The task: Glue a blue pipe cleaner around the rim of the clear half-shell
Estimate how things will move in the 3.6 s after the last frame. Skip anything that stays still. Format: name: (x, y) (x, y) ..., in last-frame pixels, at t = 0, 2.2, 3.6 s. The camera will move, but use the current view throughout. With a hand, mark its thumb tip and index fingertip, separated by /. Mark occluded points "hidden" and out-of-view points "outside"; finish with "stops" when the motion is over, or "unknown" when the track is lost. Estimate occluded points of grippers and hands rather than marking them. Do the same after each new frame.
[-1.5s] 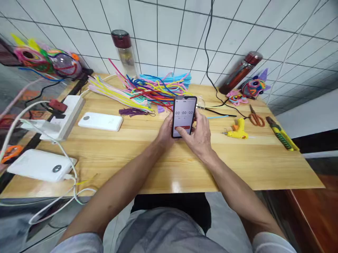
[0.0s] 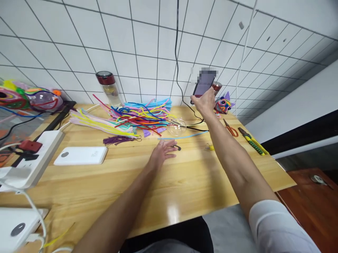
smartphone: (204, 84) (186, 98) (186, 98)
left hand: (163, 138)/(175, 140) (168, 140)/(176, 145) (184, 139)/(185, 149)

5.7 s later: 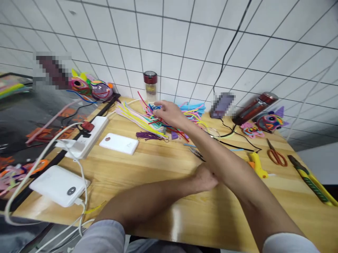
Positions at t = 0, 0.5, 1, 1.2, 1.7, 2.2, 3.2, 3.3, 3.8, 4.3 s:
clear plastic half-shell: (210, 134) (210, 134) (210, 134) (210, 134) (210, 137) (207, 133) (202, 142) (201, 142) (204, 143) (203, 144)
yellow hot glue gun: (258, 167) (258, 167) (258, 167) (258, 167) (258, 167) (264, 175) (276, 152) (268, 149) (270, 148) (247, 155)
right hand: (155, 111)/(153, 106) (221, 155)/(220, 159) (210, 163)/(208, 161) (223, 153)/(220, 151) (264, 169)/(252, 159) (258, 164)/(244, 158) (244, 150)/(246, 144) (242, 150)/(242, 146) (246, 149)/(246, 144) (231, 160)/(229, 156)

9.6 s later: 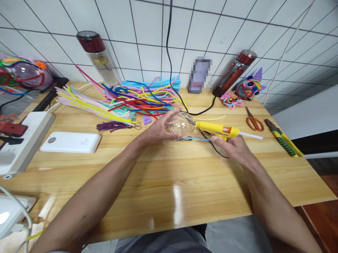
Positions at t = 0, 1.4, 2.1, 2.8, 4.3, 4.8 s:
clear plastic half-shell: (180, 126) (179, 124) (177, 121) (177, 120) stops
left hand: (183, 139)/(183, 110) (183, 137)/(182, 109) (181, 132)/(177, 103) (181, 130)/(176, 103) (179, 123)/(179, 107) (177, 119)/(180, 108)

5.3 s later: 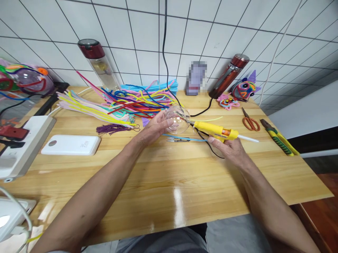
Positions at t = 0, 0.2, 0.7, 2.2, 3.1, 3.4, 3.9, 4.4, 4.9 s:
clear plastic half-shell: (176, 120) (176, 120) (172, 113) (169, 115) (175, 117) stops
yellow hot glue gun: (215, 131) (215, 131) (236, 113) (210, 152) stops
light blue pipe cleaner: (193, 140) (193, 140) (193, 140) (204, 127) (169, 120) (173, 121) stops
left hand: (174, 120)/(177, 112) (173, 120)/(176, 111) (167, 112)/(170, 106) (175, 126)/(165, 101) (184, 128)/(172, 102) (185, 128)/(174, 102) (183, 125)/(175, 103) (181, 119)/(174, 105) (178, 119)/(174, 105)
right hand: (206, 138)/(202, 134) (206, 138)/(203, 136) (229, 123)/(228, 117) (191, 130)/(189, 131) (188, 117)/(190, 122) (188, 119)/(190, 124) (186, 121)/(191, 126) stops

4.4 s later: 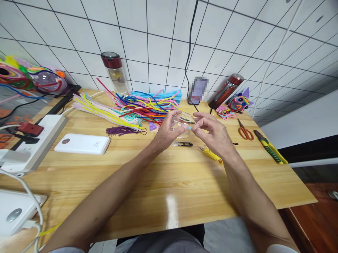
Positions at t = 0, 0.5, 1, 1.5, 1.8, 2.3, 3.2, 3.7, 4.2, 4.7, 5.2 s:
light blue pipe cleaner: (191, 128) (190, 128) (190, 128) (192, 126) (191, 125) (192, 123) (191, 122) (191, 122) (191, 122) (193, 122) (193, 121)
left hand: (188, 126)/(182, 112) (186, 125)/(181, 113) (188, 126)/(180, 112) (184, 121)/(177, 111) (181, 120)/(177, 111) (179, 115)/(175, 109) (176, 113)/(177, 108) (174, 109)/(180, 111) (172, 109)/(180, 109) (172, 109)/(180, 108) (168, 105)/(182, 109)
right hand: (193, 128)/(195, 132) (192, 129)/(195, 132) (194, 128)/(196, 130) (195, 126)/(199, 131) (195, 125)/(198, 130) (196, 124)/(199, 129) (195, 123)/(198, 128) (194, 123)/(197, 128) (191, 123)/(196, 118) (191, 123)/(191, 116) (193, 122)/(192, 113)

